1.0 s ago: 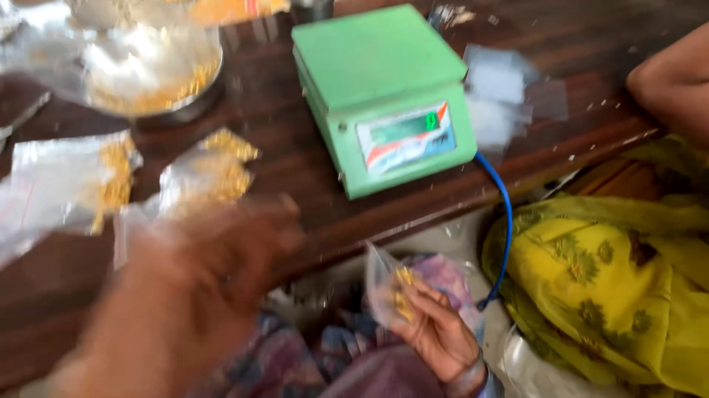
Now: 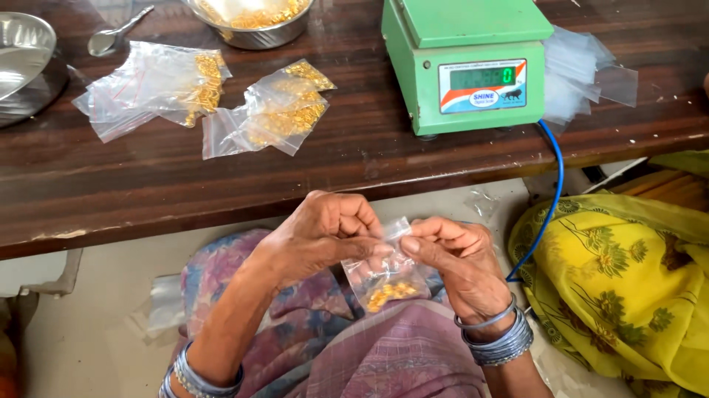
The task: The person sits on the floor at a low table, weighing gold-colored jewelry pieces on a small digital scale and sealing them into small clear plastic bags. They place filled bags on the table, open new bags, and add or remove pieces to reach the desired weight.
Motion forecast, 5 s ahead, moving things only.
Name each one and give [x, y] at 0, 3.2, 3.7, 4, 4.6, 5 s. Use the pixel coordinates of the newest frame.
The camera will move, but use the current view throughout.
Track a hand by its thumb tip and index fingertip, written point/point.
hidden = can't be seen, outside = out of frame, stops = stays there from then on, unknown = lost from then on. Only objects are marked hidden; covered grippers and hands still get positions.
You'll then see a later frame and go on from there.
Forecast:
small zip bag of gold pieces: [384, 269] [295, 78] [308, 75] [324, 91] [369, 210] [388, 224]
left hand: [381, 248]/[379, 245] [280, 30]/[275, 49] [319, 34]/[299, 39] [342, 47]/[322, 56] [384, 163]/[369, 171] [360, 210]/[363, 218]

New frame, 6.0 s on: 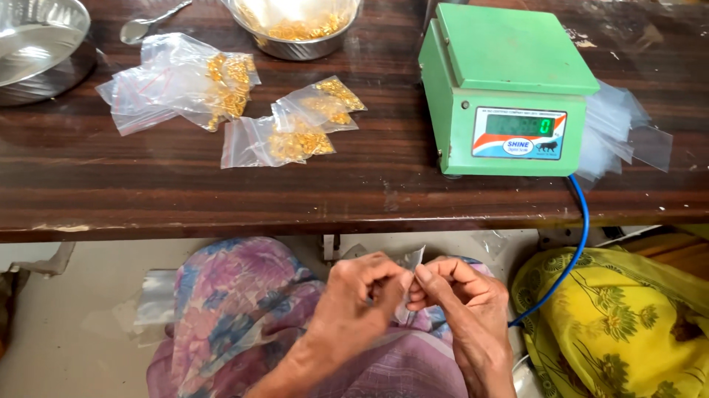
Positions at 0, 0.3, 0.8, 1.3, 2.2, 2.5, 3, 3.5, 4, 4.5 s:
small zip bag of gold pieces: [408, 285] [411, 290] [410, 289] [400, 287] [394, 290] [397, 291] [396, 301] [403, 319] [403, 312] [394, 297]
left hand: [407, 281]/[403, 286] [409, 271]/[409, 282] [406, 271]/[406, 280] [402, 277]/[399, 287] [401, 273]/[393, 292] [392, 276]/[384, 293] [393, 286]/[387, 290] [402, 304]/[399, 307] [397, 308]/[389, 309] [393, 308]/[384, 306]
right hand: [424, 271]/[417, 276] [426, 273]/[418, 280] [427, 270]/[419, 277] [415, 275]/[410, 280] [402, 299]/[400, 279] [409, 288]/[404, 278] [408, 295]/[405, 275] [405, 315]/[405, 306] stops

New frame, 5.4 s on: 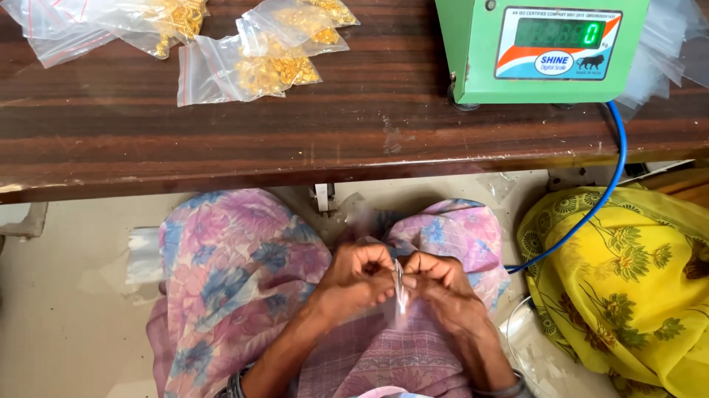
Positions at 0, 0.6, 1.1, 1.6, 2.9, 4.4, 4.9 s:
small zip bag of gold pieces: [399, 290] [384, 284] [381, 278] [371, 265] [387, 260] [390, 262] [395, 264]
left hand: [397, 279]/[388, 283] [396, 270]/[382, 277] [379, 268]/[381, 254] [349, 247]/[354, 233] [371, 269]/[371, 261] [236, 283]/[241, 257] [103, 254]/[81, 277]
right hand: [406, 282]/[401, 285] [399, 274]/[393, 274] [427, 250]/[419, 253] [408, 267]/[402, 250] [390, 269]/[391, 274] [395, 248]/[386, 245] [404, 246]/[389, 238]

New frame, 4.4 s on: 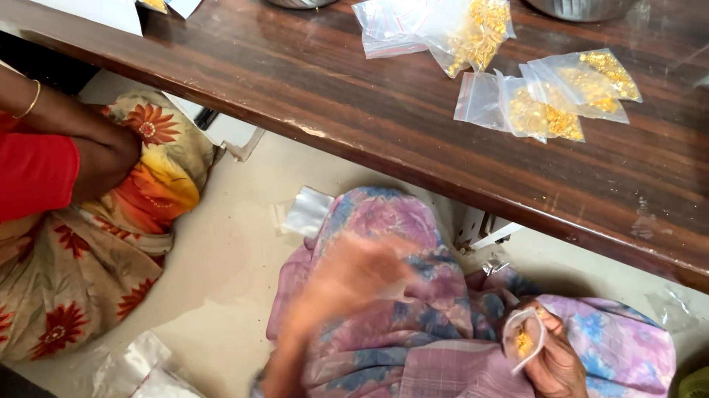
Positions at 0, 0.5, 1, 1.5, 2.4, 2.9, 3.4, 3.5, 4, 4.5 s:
small zip bag of gold pieces: [523, 339] [521, 344] [536, 347] [531, 346] [534, 345] [538, 347] [539, 351] [537, 352] [534, 350] [543, 350]
left hand: [398, 284]/[408, 265] [273, 214]/[254, 224] [262, 213]/[252, 209] [292, 208]/[280, 213] [290, 221]/[287, 221] [300, 213]/[285, 210] [295, 207]/[291, 208] [302, 202]/[293, 200] [309, 202]/[307, 195] [318, 215]/[320, 202]
right hand: [535, 328]/[524, 320] [539, 330]/[523, 314] [546, 327]/[533, 317] [548, 329]/[531, 312] [553, 335]/[534, 315] [560, 336]/[538, 316] [560, 339]/[540, 321] [557, 340]/[538, 322] [554, 336]/[535, 321] [562, 333]/[540, 316]

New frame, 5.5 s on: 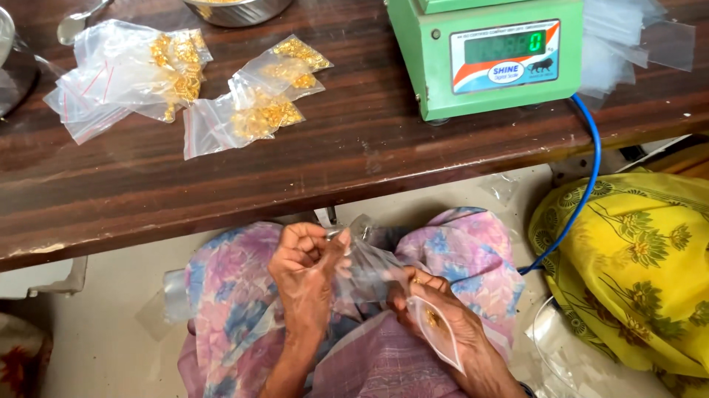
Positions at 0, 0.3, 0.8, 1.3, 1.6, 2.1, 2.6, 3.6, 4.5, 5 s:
small zip bag of gold pieces: [435, 328] [415, 326] [412, 333] [403, 330] [396, 331] [412, 324] [429, 309] [422, 301] [413, 296] [409, 285]
small plain clear plastic bag: [368, 269] [367, 270] [355, 281] [354, 283] [352, 282] [366, 286] [385, 275] [388, 275] [383, 283] [385, 281]
left hand: [344, 233]/[327, 233] [339, 243]/[324, 236] [326, 259]/[324, 254] [327, 264]/[323, 257] [346, 274]/[334, 261] [338, 288]/[347, 278] [369, 301]/[383, 273] [390, 301]/[384, 285] [374, 309]/[379, 302] [382, 309]/[389, 294]
right hand: [412, 289]/[392, 277] [398, 288]/[385, 277] [393, 288]/[377, 283] [387, 286]/[377, 284] [386, 290]/[384, 290] [397, 289]/[394, 283] [435, 285]/[415, 280] [428, 290]/[414, 280] [405, 309]/[390, 292] [401, 291]/[391, 273]

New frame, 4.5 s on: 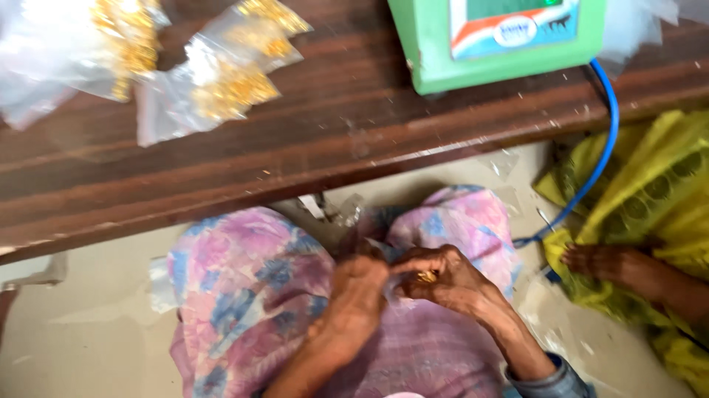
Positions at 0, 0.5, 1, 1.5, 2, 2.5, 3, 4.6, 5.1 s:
small zip bag of gold pieces: [414, 280] [410, 269] [405, 257] [399, 257] [394, 264] [405, 260] [419, 245] hidden hidden
small plain clear plastic bag: [383, 265] [386, 263] [388, 262] [388, 263] [387, 263] [387, 263] [384, 259] outside outside
left hand: [373, 292]/[379, 285] [382, 292]/[390, 278] [382, 287]/[383, 270] [385, 276]/[383, 250] [383, 277]/[386, 241] [384, 276]/[381, 232] [376, 272]/[380, 244] outside outside
right hand: [405, 292]/[390, 275] [402, 275]/[392, 256] [405, 274]/[390, 240] [396, 271]/[383, 233] [398, 270]/[383, 233] [418, 256]/[407, 235] [450, 244]/[446, 225] unknown

